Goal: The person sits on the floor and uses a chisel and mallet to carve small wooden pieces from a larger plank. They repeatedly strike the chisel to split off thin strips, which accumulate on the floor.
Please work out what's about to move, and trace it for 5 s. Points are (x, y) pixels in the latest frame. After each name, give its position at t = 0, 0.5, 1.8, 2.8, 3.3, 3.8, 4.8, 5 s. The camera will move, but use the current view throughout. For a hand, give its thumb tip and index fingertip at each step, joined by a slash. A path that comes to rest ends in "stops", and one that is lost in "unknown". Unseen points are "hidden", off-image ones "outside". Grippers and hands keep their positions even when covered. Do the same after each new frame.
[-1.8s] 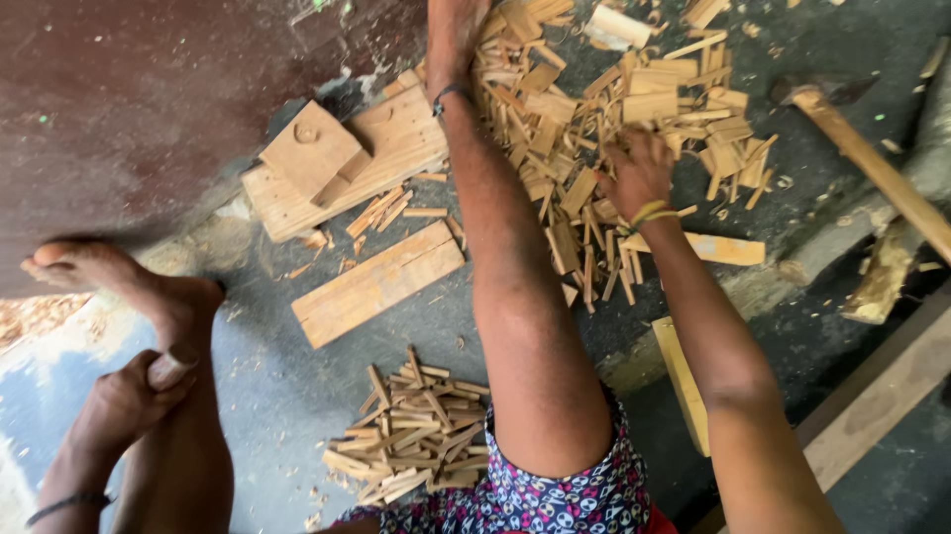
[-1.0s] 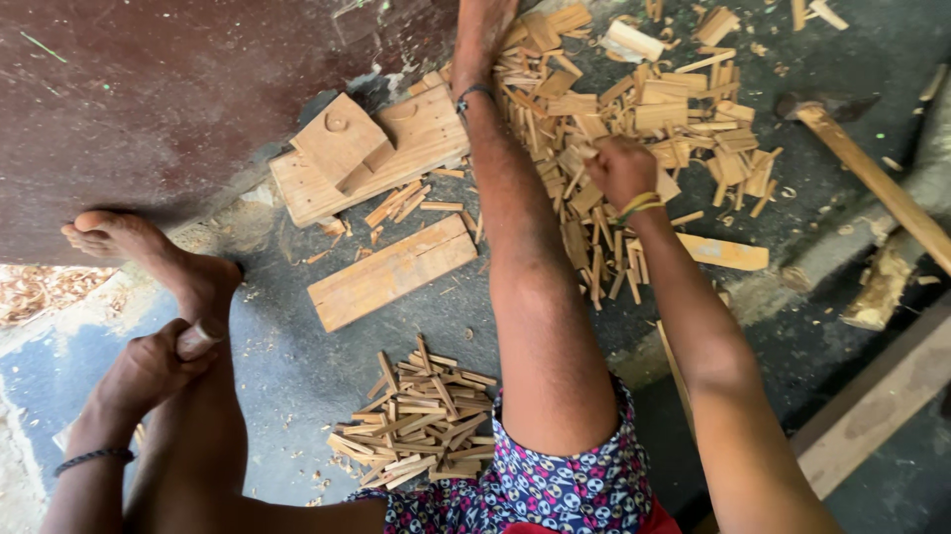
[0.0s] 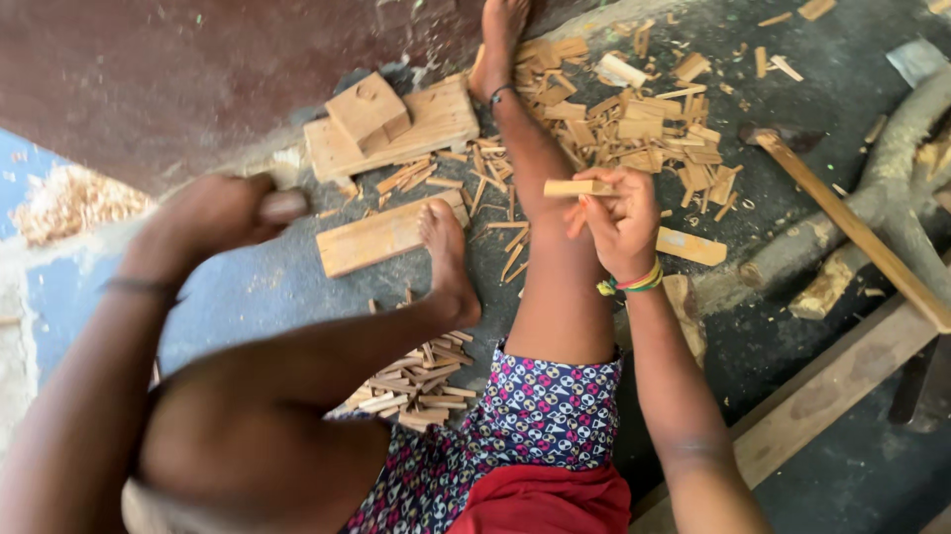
wooden-handled chisel: (273, 208) (273, 211) (258, 224) (256, 248) (252, 217) (423, 89) (463, 156) (478, 160)
wooden mallet: (685, 319) (685, 319) (685, 319) (685, 319) (685, 319) (685, 319) (697, 338) (692, 325)
short wooden block: (576, 188) (499, 192) (440, 238) (437, 208) (410, 200) (410, 200) hidden hidden
left hand: (282, 225)/(269, 201) (276, 231)/(270, 206) (263, 237)/(251, 212) (258, 259)/(251, 242) (269, 223)/(252, 207) (451, 79)/(433, 98) (494, 165)/(472, 142) (499, 169)/(478, 142)
right hand: (589, 194)/(608, 174) (518, 200)/(517, 166) (451, 252)/(450, 235) (446, 220)/(443, 212) (523, 184)/(524, 172) (737, 338)/(757, 352) (679, 365)/(717, 356) (688, 357)/(724, 339)

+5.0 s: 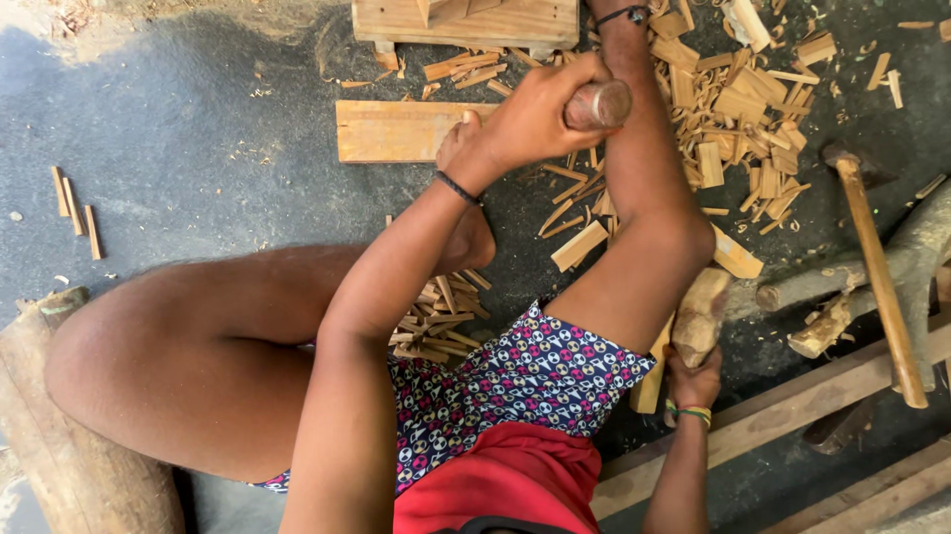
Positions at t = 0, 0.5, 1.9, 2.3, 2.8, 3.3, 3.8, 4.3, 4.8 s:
wooden-handled chisel: (591, 107) (570, 100) (537, 87) (546, 110) (523, 95) (517, 110) (553, 140) (534, 117) (515, 94)
wooden mallet: (697, 326) (903, 293) (875, 141) (709, 69) (648, 90) (853, 121) (657, 99) (568, 137) (809, 90)
left hand: (613, 127)/(603, 84) (593, 130)/(582, 86) (560, 122)/(550, 87) (557, 136)/(558, 95) (544, 127)/(539, 83) (547, 140)/(540, 105) (558, 163)/(566, 121) (525, 146)/(528, 102) (537, 129)/(529, 101)
right hand: (672, 347)/(708, 338) (850, 275)/(938, 273) (845, 96)/(881, 66) (673, 153)/(784, 62) (677, 124)/(742, 59) (747, 129)/(817, 96) (656, 181)/(708, 129) (616, 175)/(653, 121) (713, 158)/(767, 130)

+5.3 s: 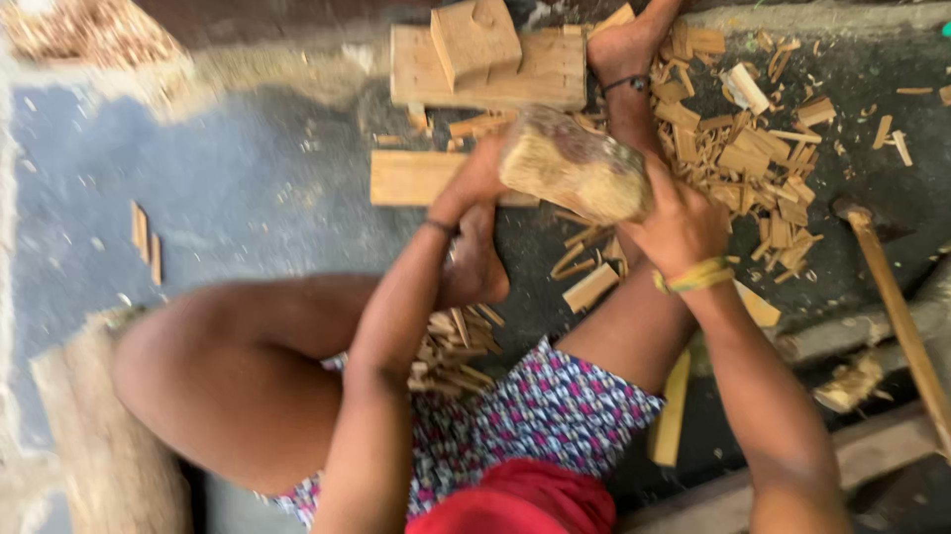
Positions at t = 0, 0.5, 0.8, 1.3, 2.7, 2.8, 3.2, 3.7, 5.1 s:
wooden-handled chisel: (521, 138) (513, 129) (528, 131) (529, 133) (517, 140) (524, 144) (518, 144) (510, 144) (342, 112)
wooden mallet: (580, 171) (664, 167) (662, 173) (683, 173) (612, 130) (720, 109) (573, 166) (732, 235) (685, 369)
left hand: (539, 187)/(539, 158) (547, 152)/(532, 137) (554, 155)/(542, 130) (554, 159)/(542, 130) (537, 171)/(535, 136) (539, 170)/(533, 137) (522, 174)/(519, 145) (536, 159)/(526, 145) (353, 122)/(355, 91)
right hand: (618, 219)/(651, 158) (633, 230)/(670, 199) (634, 233)/(673, 206) (642, 235)/(680, 214) (643, 182)/(694, 133) (669, 175)/(717, 133) (624, 207)/(655, 156) (689, 285)/(729, 271) (585, 232)/(609, 200)

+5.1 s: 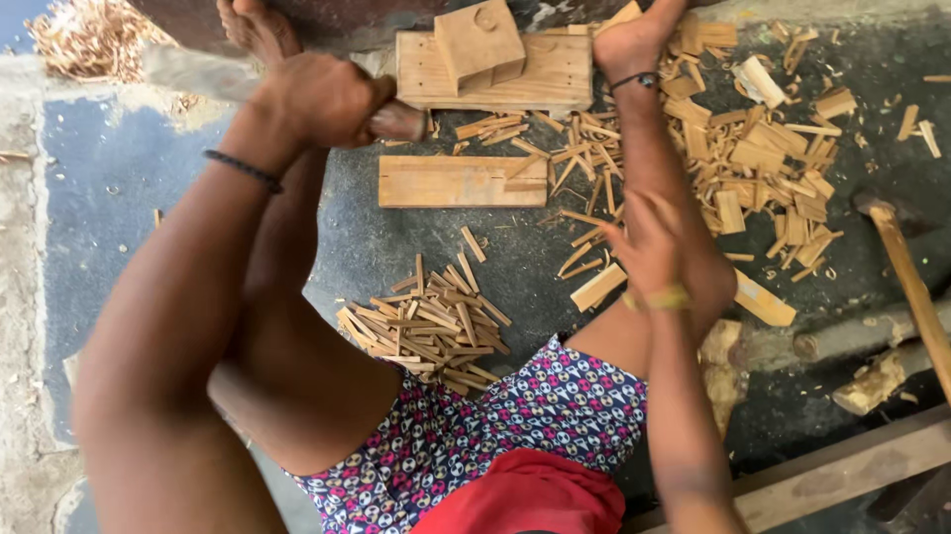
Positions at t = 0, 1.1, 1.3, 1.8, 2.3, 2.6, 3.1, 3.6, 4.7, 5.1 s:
wooden-handled chisel: (364, 116) (308, 136) (307, 138) (303, 141) (298, 135) (285, 133) (288, 147) (298, 148) (279, 98) (218, 99)
bunch of thin split wood strips: (523, 179) (513, 205) (510, 221) (538, 216) (458, 259) (449, 259) (450, 265) (450, 265) hidden hidden
longer wooden block: hidden hidden hidden hidden hidden hidden hidden (705, 109) (780, 145) (639, 170)
left hand: (375, 125)/(376, 95) (308, 149)/(308, 127) (305, 151)/(297, 136) (301, 154)/(291, 138) (290, 146)/(287, 117) (286, 154)/(283, 120) (294, 164)/(283, 130) (306, 168)/(292, 136) (291, 119)/(271, 80) (236, 131)/(204, 88)
right hand: (606, 228)/(630, 195) (512, 203)/(509, 201) (511, 210)/(500, 207) (522, 214)/(522, 199) (462, 258)/(465, 245) (467, 264)/(463, 250) (712, 166)/(711, 156) (705, 128)/(710, 119) (744, 149)/(740, 142) (613, 179)/(605, 188)

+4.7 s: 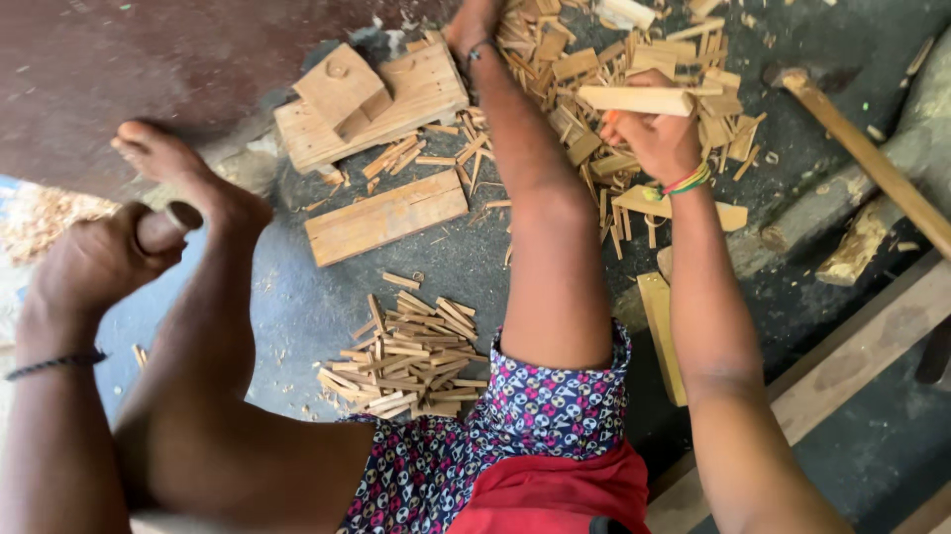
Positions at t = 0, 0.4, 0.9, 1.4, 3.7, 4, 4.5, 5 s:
wooden-handled chisel: (161, 228) (81, 261) (222, 245) (195, 251) hidden (425, 140) (475, 163) (408, 134)
wooden mallet: (664, 264) (664, 264) (664, 264) (664, 264) (682, 313) (689, 321) (690, 312) (731, 303)
longer wooden block: (636, 99) (511, 168) (448, 186) (430, 208) (426, 198) stops
left hand: (179, 243)/(148, 215) (111, 282)/(65, 257) (221, 262)/(203, 241) (195, 266)/(180, 246) unknown
right hand: (622, 108)/(617, 102) (507, 183)/(506, 193) (465, 191)/(477, 183) (440, 212)/(440, 202) (687, 344)/(716, 346) (677, 344)/(718, 350) (682, 340)/(738, 332) (720, 321)/(732, 317)

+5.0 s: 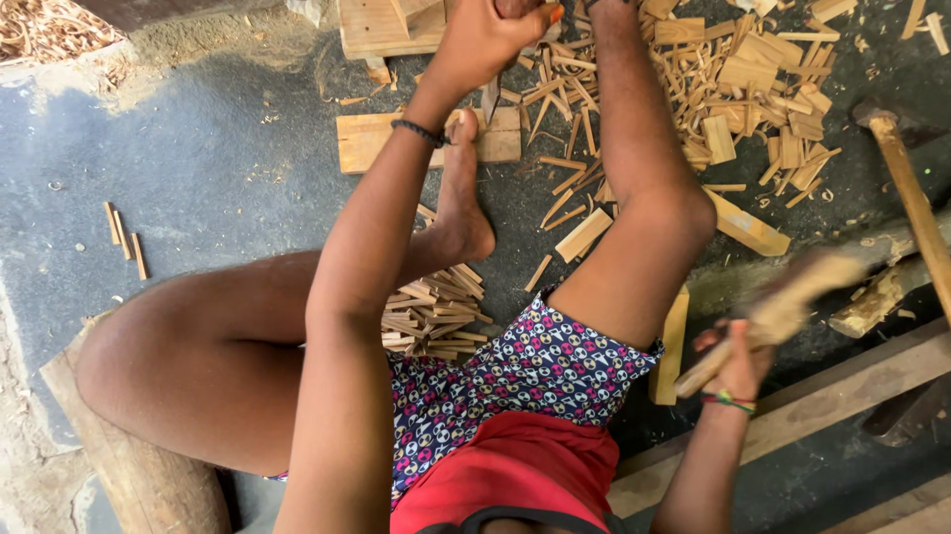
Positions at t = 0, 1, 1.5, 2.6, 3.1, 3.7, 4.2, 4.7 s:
wooden-handled chisel: (502, 37) (514, 71) (536, 111) (537, 86) (551, 72) (517, 99) (520, 79) (536, 92)
wooden mallet: (780, 311) (875, 238) (804, 120) (627, 107) (757, 62) (797, 77) (793, 116) (778, 123)
left hand: (555, 22)/(525, 28) (534, 113)/(529, 83) (547, 154)/(554, 113) (560, 124)/(568, 78) (549, 127)/(560, 79) (525, 137)/(532, 104) (552, 109)/(537, 80) (553, 120)/(545, 85)
right hand: (740, 322)/(748, 320) (800, 215)/(916, 212) (691, 187)/(854, 149) (658, 162)/(743, 96) (688, 143)/(779, 77) (706, 174)/(848, 99) (693, 197)/(799, 142) (687, 200)/(789, 150)

